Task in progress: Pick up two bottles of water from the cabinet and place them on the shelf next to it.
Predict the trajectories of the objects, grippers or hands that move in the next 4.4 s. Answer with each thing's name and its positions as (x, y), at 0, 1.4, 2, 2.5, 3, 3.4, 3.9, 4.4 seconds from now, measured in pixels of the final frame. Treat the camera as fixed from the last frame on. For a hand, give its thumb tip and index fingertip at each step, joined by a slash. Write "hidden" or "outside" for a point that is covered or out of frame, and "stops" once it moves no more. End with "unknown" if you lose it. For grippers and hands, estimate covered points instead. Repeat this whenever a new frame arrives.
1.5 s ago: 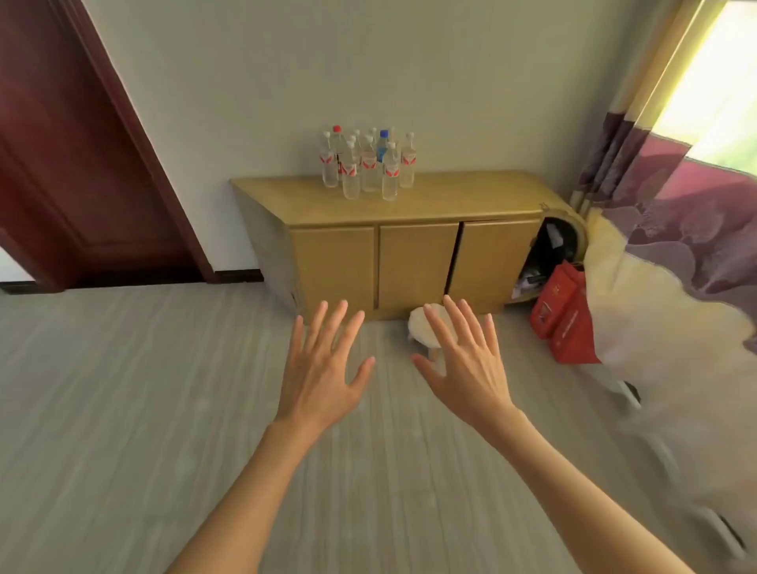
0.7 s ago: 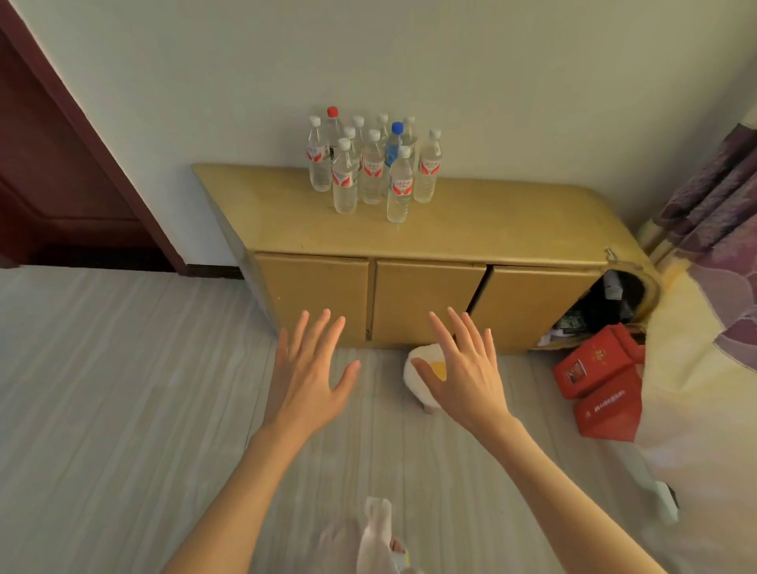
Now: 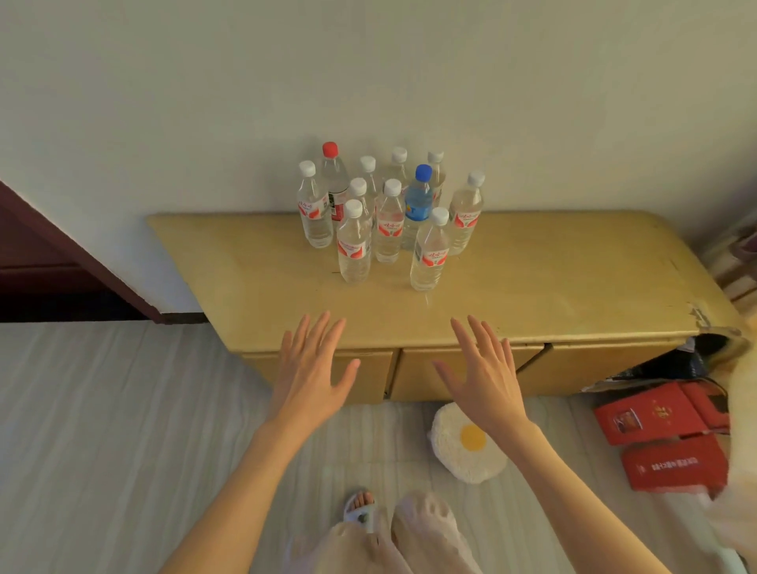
white-capped water bottle with red label: (354, 245) (359, 247) (473, 294) outside hidden hidden hidden hidden
white-capped water bottle with red label: (431, 252) (431, 255) (521, 356) outside hidden hidden hidden hidden
left hand: (355, 359)/(339, 321) (368, 226)/(365, 209) (487, 274)/(508, 255) outside unknown
right hand: (436, 356)/(455, 314) (433, 230)/(443, 222) (549, 327)/(568, 332) outside unknown

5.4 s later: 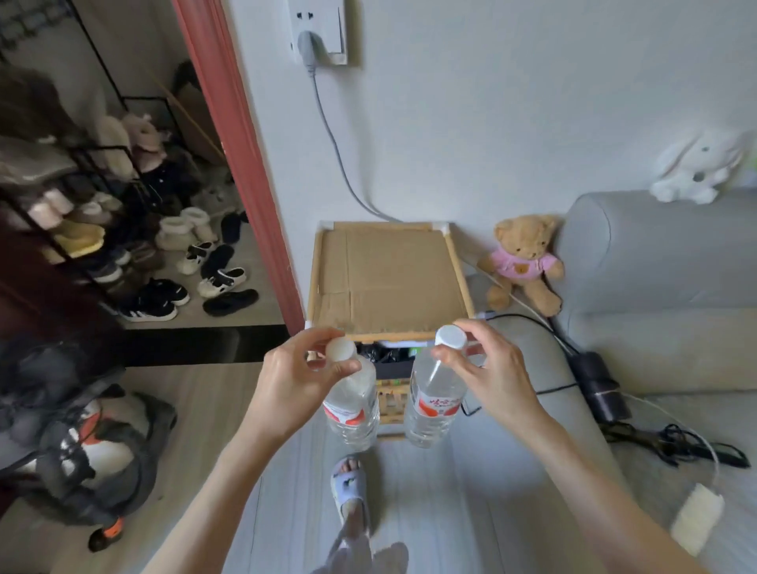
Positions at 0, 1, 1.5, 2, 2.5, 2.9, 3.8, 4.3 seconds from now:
white-capped water bottle with red label: (350, 399) (366, 201) stops
white-capped water bottle with red label: (435, 392) (395, 198) stops
left hand: (359, 363)/(351, 337) (379, 157)/(363, 152) (374, 157)/(374, 149) (375, 162)/(367, 153) (362, 161)/(370, 155) stops
right hand: (435, 350)/(444, 328) (387, 162)/(398, 159) (392, 168)/(392, 153) (397, 166)/(394, 150) (392, 166)/(397, 159) (397, 163)/(392, 155) (394, 161)/(400, 155) (394, 159)/(390, 152)

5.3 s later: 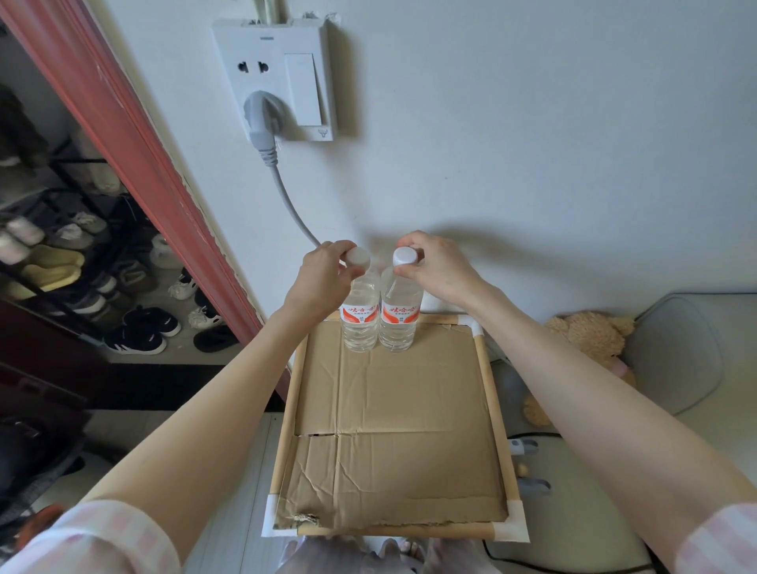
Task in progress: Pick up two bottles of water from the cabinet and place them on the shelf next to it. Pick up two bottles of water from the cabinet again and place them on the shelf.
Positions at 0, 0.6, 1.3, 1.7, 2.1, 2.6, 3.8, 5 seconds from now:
left hand: (359, 265)/(359, 255) (367, 264)/(369, 258) (355, 298)/(360, 250) (356, 327)/(341, 280) outside unknown
right hand: (394, 269)/(396, 249) (403, 271)/(406, 253) (414, 290)/(417, 245) (408, 320)/(411, 272) outside/(314, 496) unknown

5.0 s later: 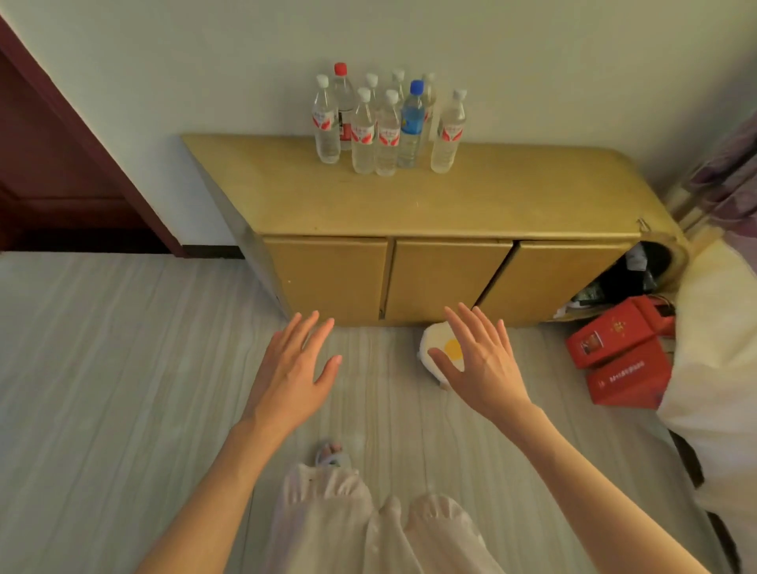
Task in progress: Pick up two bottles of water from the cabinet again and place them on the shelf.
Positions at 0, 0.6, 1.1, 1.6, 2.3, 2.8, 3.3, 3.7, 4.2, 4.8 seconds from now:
white-capped water bottle with red label: (363, 134) (363, 134) (363, 134) (366, 137) (418, 214) (466, 547) outside hidden hidden hidden
white-capped water bottle with red label: (388, 136) (388, 136) (388, 136) (388, 138) (445, 255) outside hidden hidden hidden hidden
left hand: (338, 355)/(327, 322) (323, 153)/(318, 140) (359, 90)/(358, 73) (366, 102)/(370, 94) (415, 185)/(431, 179) (483, 557)/outside unknown
right hand: (432, 348)/(447, 305) (386, 162)/(401, 141) (388, 84)/(398, 79) (388, 102)/(395, 94) (452, 221)/(466, 215) outside unknown

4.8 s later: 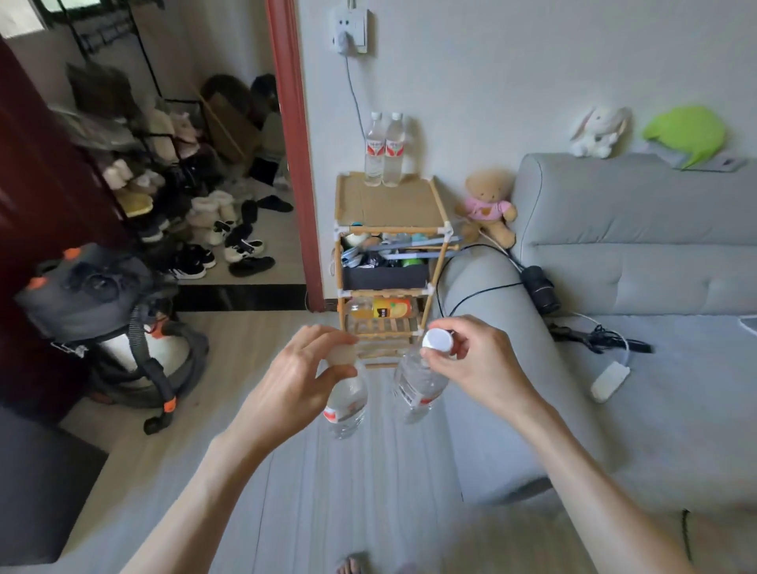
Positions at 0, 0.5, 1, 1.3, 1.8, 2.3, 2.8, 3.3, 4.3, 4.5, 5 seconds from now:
white-capped water bottle with red label: (343, 396) (374, 219) (382, 160) (380, 150) stops
white-capped water bottle with red label: (421, 380) (426, 214) (421, 159) (417, 149) stops
left hand: (351, 365)/(357, 338) (377, 192)/(381, 177) (384, 139)/(386, 131) (382, 132)/(386, 124) (384, 126)/(387, 120) (386, 128)/(388, 120) (385, 127)/(388, 120) (385, 127)/(387, 119) (385, 124)/(382, 119) (381, 124)/(384, 119) (376, 121)/(383, 117)
right hand: (422, 352)/(426, 333) (424, 181)/(427, 173) (421, 133)/(424, 129) (417, 126)/(420, 124) (412, 117)/(417, 116) (413, 119)/(417, 118) (413, 118)/(419, 118) (415, 118)/(420, 117) (414, 120)/(418, 118) (412, 119)/(416, 118) (412, 118)/(412, 117)

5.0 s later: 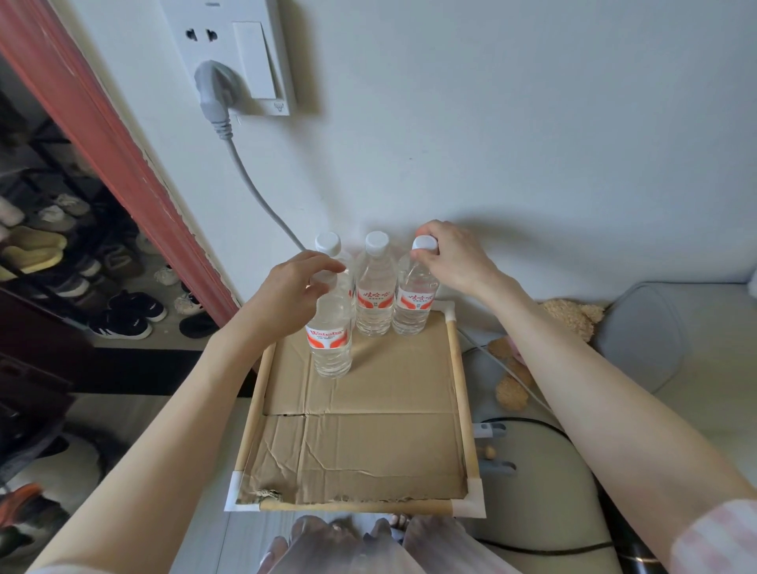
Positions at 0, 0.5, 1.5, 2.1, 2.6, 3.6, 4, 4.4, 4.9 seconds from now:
left hand: (322, 281)/(342, 263) (328, 282)/(336, 260) (320, 288)/(341, 269) (331, 289)/(344, 264) (327, 284)/(338, 263) (330, 289)/(334, 265) (333, 289)/(339, 265) (330, 297)/(338, 263) (319, 323)/(321, 271)
right hand: (414, 247)/(416, 235) (417, 249)/(419, 229) (421, 250)/(424, 234) (420, 253)/(429, 237) (421, 261)/(428, 233) (368, 349)/(362, 319) (350, 354)/(343, 324) (351, 354)/(347, 321) (365, 342)/(370, 295)

